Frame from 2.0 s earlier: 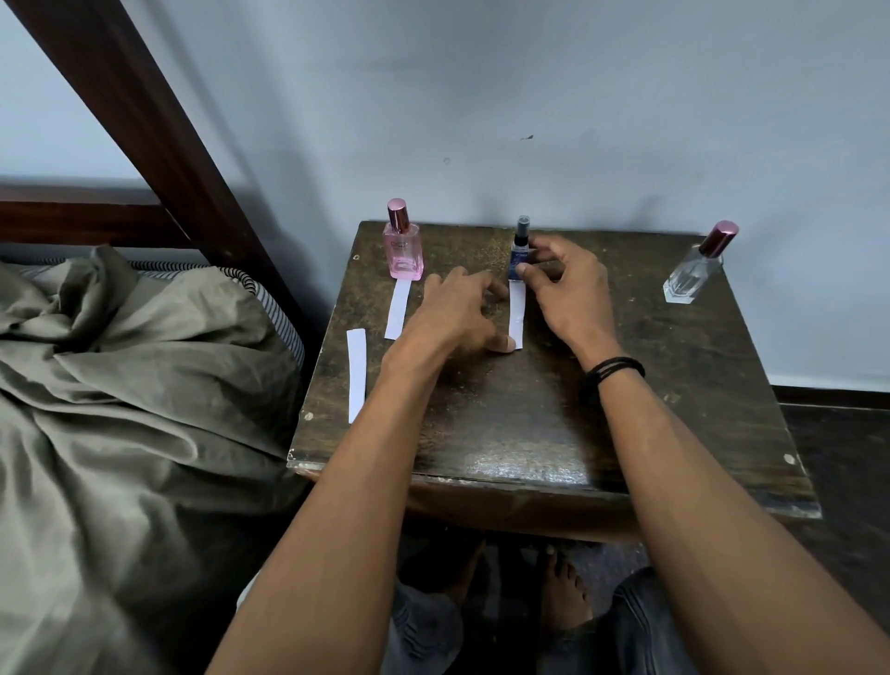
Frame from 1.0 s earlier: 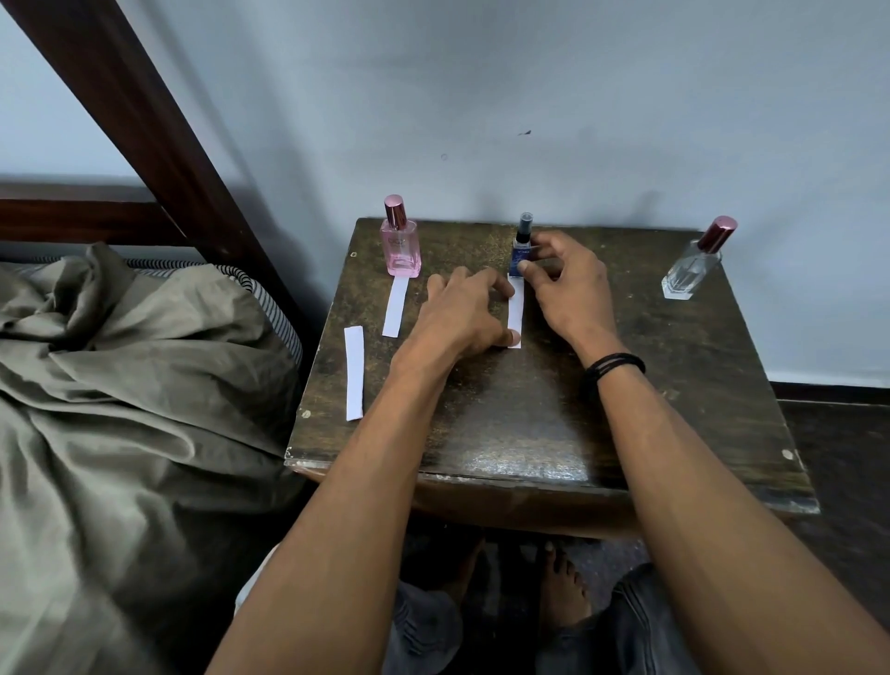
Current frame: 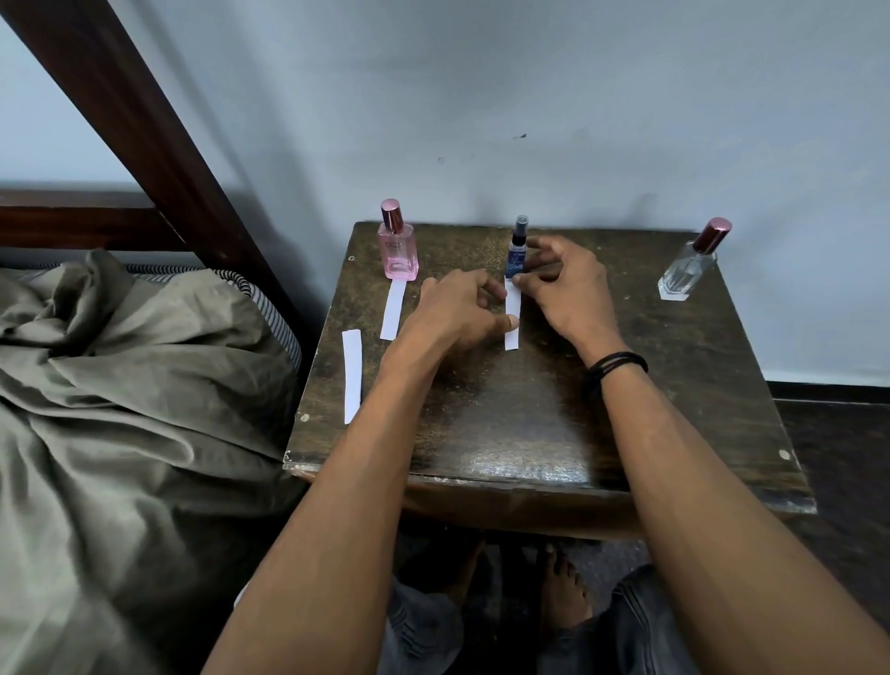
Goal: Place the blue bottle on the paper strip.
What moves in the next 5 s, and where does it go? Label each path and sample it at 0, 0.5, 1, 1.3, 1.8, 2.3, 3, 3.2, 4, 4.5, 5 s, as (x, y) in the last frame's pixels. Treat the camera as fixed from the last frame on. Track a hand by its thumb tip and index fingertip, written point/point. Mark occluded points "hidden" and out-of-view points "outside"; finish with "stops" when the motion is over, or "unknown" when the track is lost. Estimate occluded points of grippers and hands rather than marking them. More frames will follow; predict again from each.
white paper strip: (352, 374) (352, 374) (352, 374) (352, 374) (352, 374) (353, 363) (356, 378) (352, 391) (380, 345) (375, 348) (381, 340)
white paper strip: hidden hidden hidden hidden hidden hidden hidden hidden (341, 383) (352, 399) (355, 395)
left hand: (518, 313)/(504, 293) (470, 289)/(505, 298) (435, 292)/(463, 290) (266, 371)/(296, 343) (301, 338)/(312, 325) (310, 342)/(319, 328) (328, 351)/(337, 331) (321, 365)/(337, 329) (352, 360)/(358, 354) (350, 360)/(365, 344) (350, 361)/(359, 343)
right hand: (519, 279)/(527, 241) (561, 278)/(561, 276) (522, 330)/(515, 333) (373, 406)/(373, 391) (330, 418)/(333, 383) (347, 412)/(339, 385) (353, 393)/(343, 380) (353, 374)/(343, 362) (396, 338)/(380, 337) (386, 338)/(370, 334) (397, 333)/(386, 311)

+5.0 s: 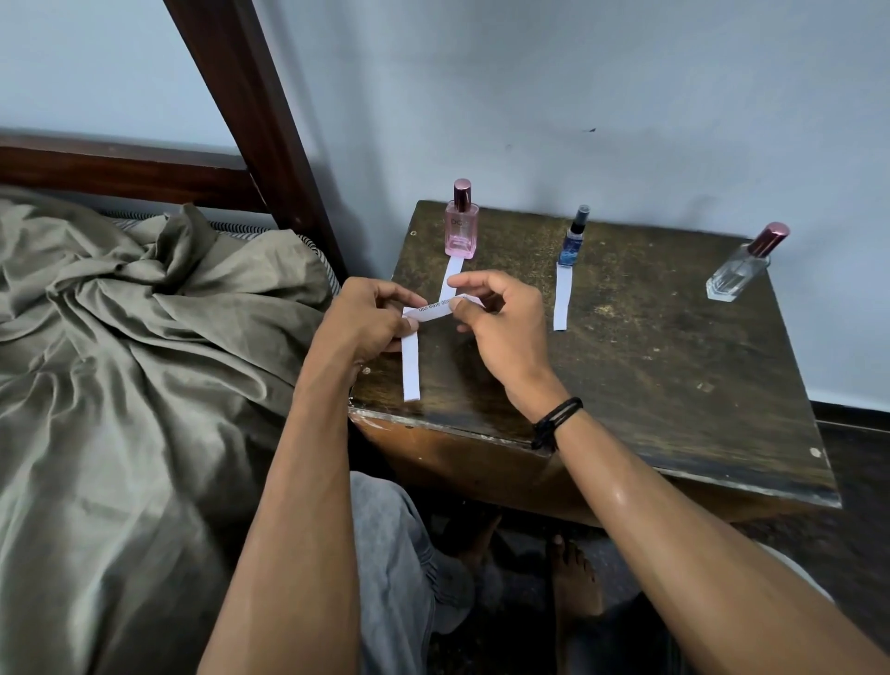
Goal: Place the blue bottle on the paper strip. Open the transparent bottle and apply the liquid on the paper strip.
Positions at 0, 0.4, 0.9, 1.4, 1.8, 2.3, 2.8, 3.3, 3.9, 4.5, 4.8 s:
clear glass perfume bottle: (737, 273) (737, 273) (737, 273) (737, 273) (737, 273) (737, 273) (737, 273) (737, 273) (740, 272) (725, 284) (698, 275)
metallic pink bottle cap: (768, 239) (768, 239) (768, 239) (768, 239) (768, 239) (768, 239) (768, 239) (768, 239) (770, 240) (755, 252) (728, 225)
white paper strip: (439, 309) (459, 297) (542, 255) (572, 274) (589, 316) (635, 359) (667, 376) (668, 378) (677, 379) stops
white paper strip: (410, 358) (414, 355) (435, 346) (422, 345) stops
left hand: (411, 325)/(421, 310) (410, 332)/(426, 315) (410, 311)/(412, 306) (520, 263)/(521, 287) (561, 298)/(568, 290) (628, 328)/(635, 318) (629, 325)/(642, 319) (629, 353)/(631, 342) (632, 329)/(657, 324) (651, 311)/(662, 310) (671, 263)/(662, 255)
right hand: (458, 303)/(451, 281) (479, 295)/(471, 270) (555, 263)/(565, 235) (590, 276)/(592, 262) (619, 340)/(609, 332) (662, 399)/(647, 395) (727, 370)/(706, 386) (752, 323)/(769, 308) (728, 275)/(753, 249) (718, 283)/(741, 265) (697, 278)/(697, 257)

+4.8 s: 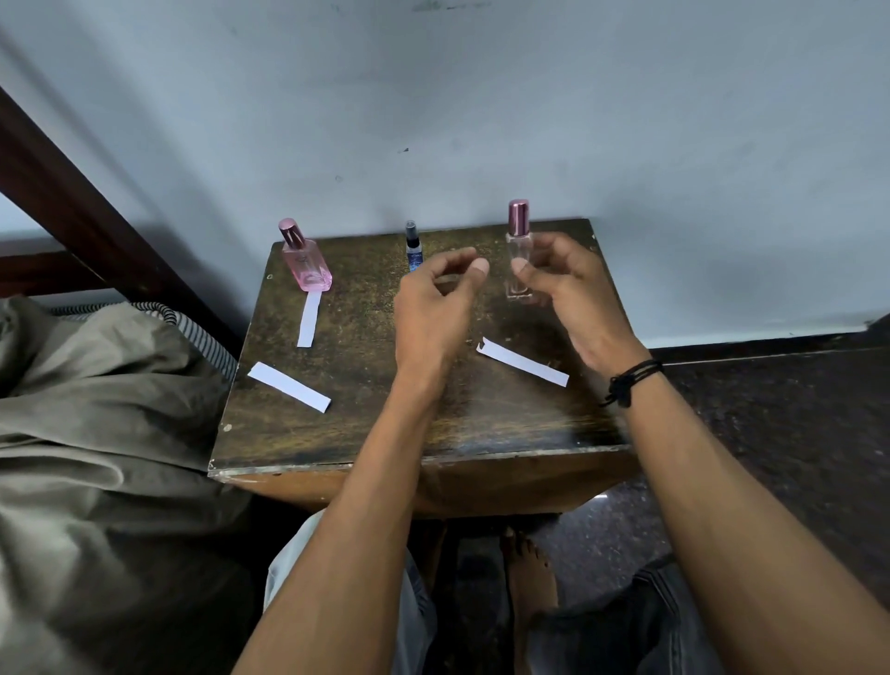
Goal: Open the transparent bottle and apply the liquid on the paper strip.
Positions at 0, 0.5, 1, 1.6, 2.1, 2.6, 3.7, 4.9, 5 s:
clear glass perfume bottle: (519, 264) (518, 298) (535, 286) (571, 280) (568, 280) (574, 282) (567, 317) (521, 328) (522, 328)
metallic pink bottle cap: (519, 217) (481, 263) (430, 259) (449, 338) hidden hidden hidden (453, 341) (453, 341)
white paper strip: (523, 362) (523, 362) (523, 362) (523, 362) (525, 362) (516, 349) (506, 341) (490, 322) (491, 322)
left hand: (480, 261)/(476, 254) (485, 263)/(473, 244) (431, 251)/(423, 240) (459, 355)/(462, 323) (492, 348)/(474, 345) (480, 319)/(483, 316) (470, 306)/(481, 302) stops
right hand: (515, 268)/(513, 248) (508, 291)/(491, 281) (534, 275)/(516, 260) (565, 255)/(546, 222) (559, 256)/(542, 219) (566, 258)/(552, 223) (548, 292)/(525, 277) (495, 339)/(493, 311) (495, 340)/(492, 312)

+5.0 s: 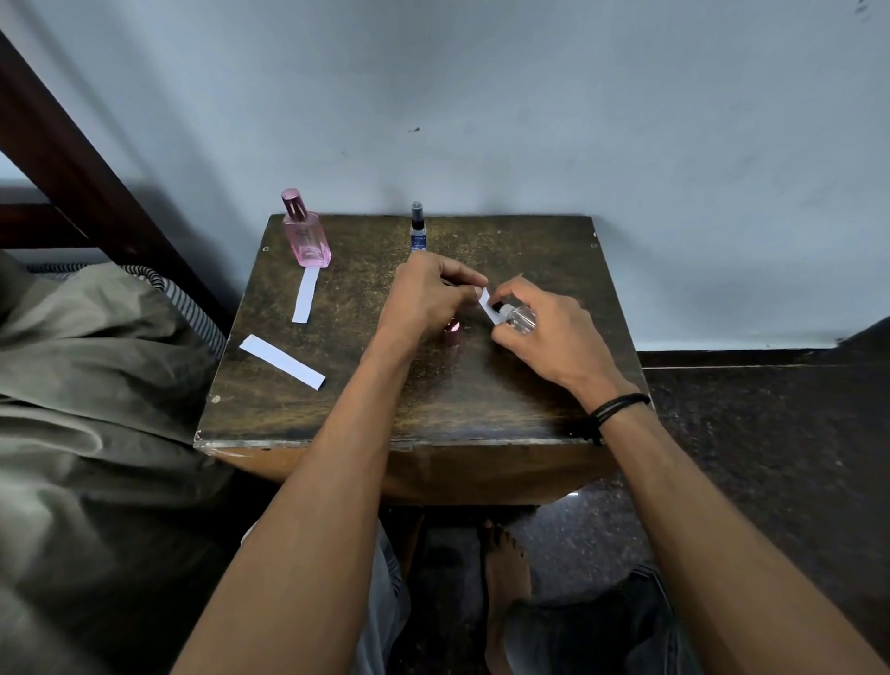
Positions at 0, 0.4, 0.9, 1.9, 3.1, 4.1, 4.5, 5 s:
clear glass perfume bottle: (521, 319) (522, 318) (532, 330) (528, 331) (566, 301) stops
white paper strip: (491, 310) (490, 308) (494, 315) (492, 314) (505, 334) (509, 315) (507, 320) (503, 334)
left hand: (476, 293)/(483, 285) (475, 291)/(481, 283) (472, 291)/(481, 284) (472, 290)/(481, 284) (473, 295)/(485, 293) (479, 274)/(490, 267) (476, 277)/(491, 273) (471, 293)/(483, 292)
right hand: (494, 328)/(493, 300) (495, 329)/(493, 299) (510, 342)/(502, 319) (505, 345)/(500, 320) (550, 304)/(540, 271) (554, 291)/(558, 266) stops

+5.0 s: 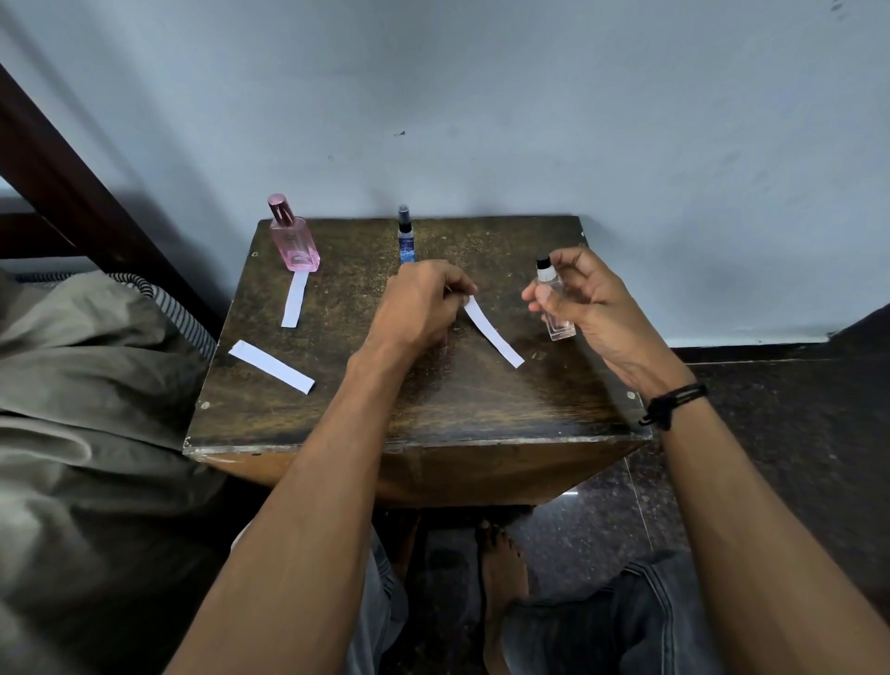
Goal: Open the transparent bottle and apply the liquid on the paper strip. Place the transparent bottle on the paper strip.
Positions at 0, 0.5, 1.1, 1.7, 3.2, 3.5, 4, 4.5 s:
clear glass perfume bottle: (555, 305) (555, 305) (541, 311) (526, 316) (493, 297) (458, 292) (432, 301) (436, 314)
metallic pink bottle cap: (441, 328) (441, 328) (462, 292) (496, 276) (487, 255) (455, 248) (431, 262) (439, 279)
left hand: (460, 294)/(472, 293) (474, 286)/(472, 291) (468, 305)/(478, 287) (496, 286)/(507, 267) (488, 288)/(490, 228) (461, 282)/(460, 221) (441, 293)/(442, 235) (444, 309)/(449, 254)
right hand: (534, 294)/(538, 269) (537, 294)/(543, 269) (518, 301)/(530, 280) (503, 314)/(512, 290) (472, 306)/(492, 267) (438, 298)/(462, 259) (480, 301)/(472, 264) (473, 304)/(470, 301)

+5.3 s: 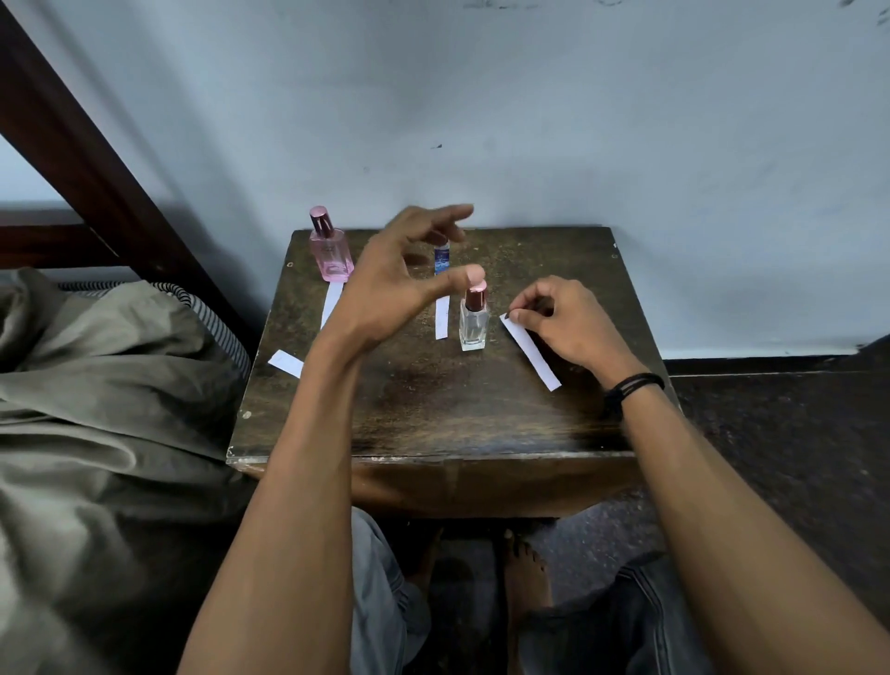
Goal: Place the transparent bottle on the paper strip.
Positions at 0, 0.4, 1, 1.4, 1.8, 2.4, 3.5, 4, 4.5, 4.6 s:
white paper strip: (530, 351) (549, 322) (583, 304) (585, 309) (581, 313) (587, 303) (583, 301) (587, 303) (588, 295) (588, 295)
left hand: (479, 271)/(471, 210) (462, 224)/(473, 213) (569, 363)/(573, 365) (562, 354)/(566, 354) (571, 355)/(572, 351) (601, 343)/(585, 328) (600, 337)/(586, 327) (561, 350)/(544, 366) (442, 334)/(448, 332) (453, 338)/(458, 330)
right hand: (512, 314)/(513, 314) (550, 277)/(554, 276) (596, 261)/(596, 262) (599, 267)/(598, 267) (592, 277)/(590, 276) (586, 271)/(586, 272) (591, 267)/(584, 270) (585, 265)/(580, 273) (496, 342)/(489, 311) (486, 349)/(481, 315)

